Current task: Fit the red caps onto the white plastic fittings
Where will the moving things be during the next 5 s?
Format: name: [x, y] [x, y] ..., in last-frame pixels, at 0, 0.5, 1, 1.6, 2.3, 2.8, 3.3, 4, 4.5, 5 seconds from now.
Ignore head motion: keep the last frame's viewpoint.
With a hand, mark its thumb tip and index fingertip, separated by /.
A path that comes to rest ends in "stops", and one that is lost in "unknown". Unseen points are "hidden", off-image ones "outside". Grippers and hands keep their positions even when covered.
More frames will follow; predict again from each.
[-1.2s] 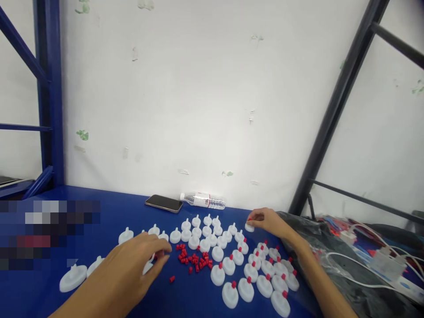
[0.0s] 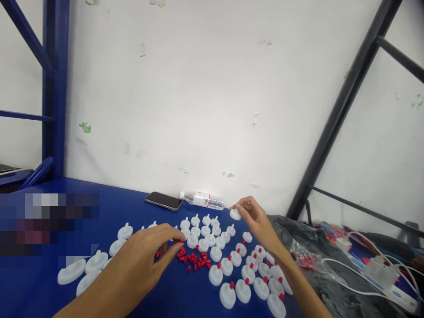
white plastic fitting: [235, 213] [211, 249] [210, 253] [209, 252] [206, 269] [204, 270] [214, 265] [242, 239] stops
small red cap: hidden [197, 254] [203, 258] [201, 259] hidden hidden [212, 266] hidden hidden hidden
left hand: [179, 240]/[185, 246] [192, 253]/[199, 256] [195, 257]/[205, 259] [198, 258]/[203, 262] [208, 293]/[209, 270] [203, 304]/[213, 279] [209, 275]/[211, 259] [176, 234]/[172, 244] [162, 243]/[166, 248] [158, 249]/[163, 261]
right hand: [239, 207]/[238, 210] [206, 255]/[203, 245] [206, 257]/[202, 251] [202, 265]/[198, 249] [203, 290]/[196, 277] [196, 296]/[192, 284] [206, 273]/[200, 268] [235, 230]/[240, 233] unknown

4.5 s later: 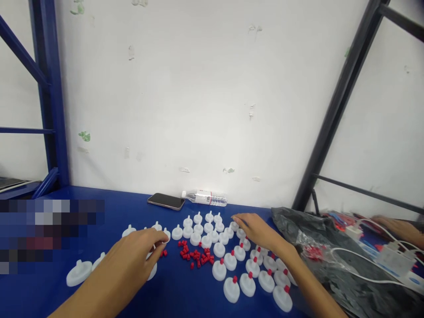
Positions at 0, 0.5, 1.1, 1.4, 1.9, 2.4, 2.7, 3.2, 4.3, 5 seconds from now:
white plastic fitting: [234, 226] [236, 223] [235, 211] [218, 228] [209, 246] [210, 246] [203, 256] [203, 258] [241, 222] [241, 223]
white plastic fitting: [229, 232] [229, 232] [229, 232] [229, 232] [229, 232] [229, 232] [229, 232] [229, 232] [229, 232] [233, 216]
small red cap: hidden hidden hidden [201, 243] [208, 256] hidden hidden hidden [242, 215] [243, 216]
left hand: [163, 242]/[168, 246] [160, 247]/[166, 259] [173, 242]/[180, 249] [193, 245]/[199, 247] [200, 255]/[213, 256] [204, 251]/[200, 233] [209, 264]/[210, 244] [212, 271]/[211, 248] [182, 268]/[194, 269] [190, 255]/[200, 256]

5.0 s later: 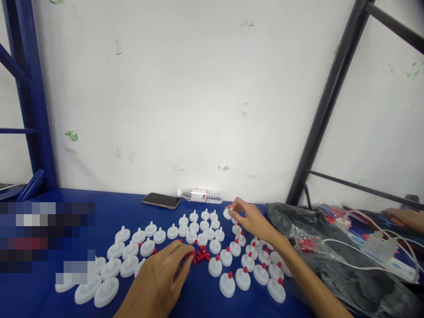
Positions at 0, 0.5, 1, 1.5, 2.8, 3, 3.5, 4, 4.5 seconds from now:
white plastic fitting: [228, 214] [210, 244] [209, 247] [200, 248] [227, 230] stops
white plastic fitting: [219, 235] [219, 235] [219, 235] [219, 235] [219, 235] [219, 235] [222, 221] [221, 222] [212, 245]
small red cap: [193, 253] [202, 251] [205, 257] [204, 265] hidden hidden hidden hidden hidden
left hand: [185, 255]/[196, 255] [192, 254]/[203, 250] [197, 258]/[209, 255] [205, 268]/[199, 232] [173, 245]/[180, 247] [178, 260]/[191, 251] [178, 267]/[192, 264] [183, 256]/[195, 257] [188, 254]/[202, 249]
right hand: [229, 212]/[229, 214] [209, 250]/[207, 246] [207, 252]/[204, 250] [204, 256]/[201, 258] [227, 222]/[226, 223] [222, 222]/[222, 225] [224, 216]/[224, 218] [217, 223]/[218, 222] [205, 258]/[203, 249]

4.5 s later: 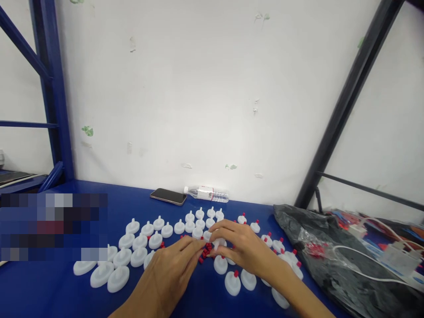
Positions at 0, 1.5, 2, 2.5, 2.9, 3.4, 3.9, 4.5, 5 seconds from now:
white plastic fitting: [217, 242] [201, 262] hidden hidden hidden [204, 253] [230, 229] hidden hidden
white plastic fitting: [220, 244] [220, 244] [220, 244] [220, 244] [220, 244] [220, 244] [220, 244] [220, 244] [222, 226]
small red cap: [206, 246] [203, 272] [204, 272] [205, 272] [206, 272] [215, 257] hidden hidden hidden
left hand: [194, 249]/[208, 245] [218, 283]/[213, 250] [212, 290]/[215, 276] [219, 280]/[218, 258] [215, 284]/[217, 264] [215, 262]/[213, 252] [191, 268]/[205, 258] [189, 265]/[196, 270] [194, 253]/[203, 257]
right hand: [210, 254]/[208, 245] [202, 269]/[191, 260] [203, 271]/[191, 276] [207, 266]/[196, 272] [201, 276]/[197, 276] [212, 255]/[211, 256] [229, 221]/[228, 225] [221, 236]/[223, 238] [222, 222]/[223, 224]

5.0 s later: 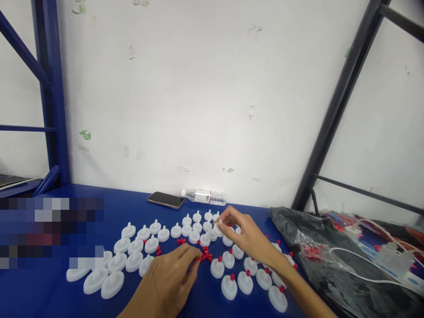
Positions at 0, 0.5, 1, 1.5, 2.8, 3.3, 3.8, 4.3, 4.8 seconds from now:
white plastic fitting: [219, 229] [212, 246] [210, 250] [205, 247] [208, 252] [208, 253] [217, 233] [219, 242] [218, 248]
small red cap: hidden hidden hidden [203, 255] hidden [209, 266] [219, 242] stops
left hand: [191, 257]/[201, 260] [194, 255]/[205, 253] [197, 257]/[208, 256] [204, 256]/[204, 255] [204, 268]/[214, 252] [214, 282]/[204, 227] [203, 262]/[206, 231] [188, 269]/[204, 255] [182, 271]/[198, 271]
right hand: [219, 224]/[221, 227] [206, 256]/[206, 250] [202, 267]/[201, 247] [209, 259]/[197, 242] [204, 271]/[196, 242] [209, 280]/[201, 219] [216, 246]/[212, 229] [218, 230]/[217, 235] [219, 230]/[217, 237]

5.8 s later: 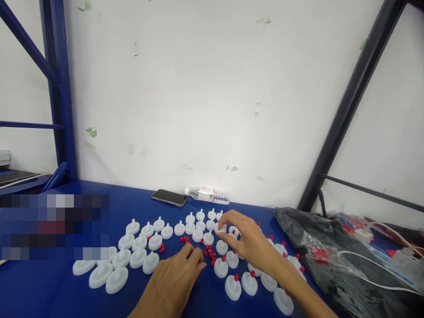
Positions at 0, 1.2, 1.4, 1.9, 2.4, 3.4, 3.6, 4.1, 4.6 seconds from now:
white plastic fitting: [221, 228] [211, 245] [210, 244] [210, 249] [226, 225] [223, 226] [221, 232] [220, 234] hidden
small red cap: hidden [206, 255] [208, 257] [211, 264] [225, 231] hidden hidden hidden hidden
left hand: [193, 259]/[200, 262] [199, 254]/[206, 252] [199, 254]/[206, 251] [199, 259]/[212, 261] [198, 259]/[210, 246] [165, 248]/[172, 253] [174, 261]/[188, 253] [177, 256]/[188, 264] [189, 252]/[195, 257]
right hand: [220, 232]/[220, 233] [210, 260]/[204, 240] [209, 264]/[202, 237] [209, 274]/[198, 239] [221, 236]/[220, 228] [223, 223]/[220, 227] [222, 227]/[219, 231] [223, 225]/[217, 227] [223, 239]/[207, 231]

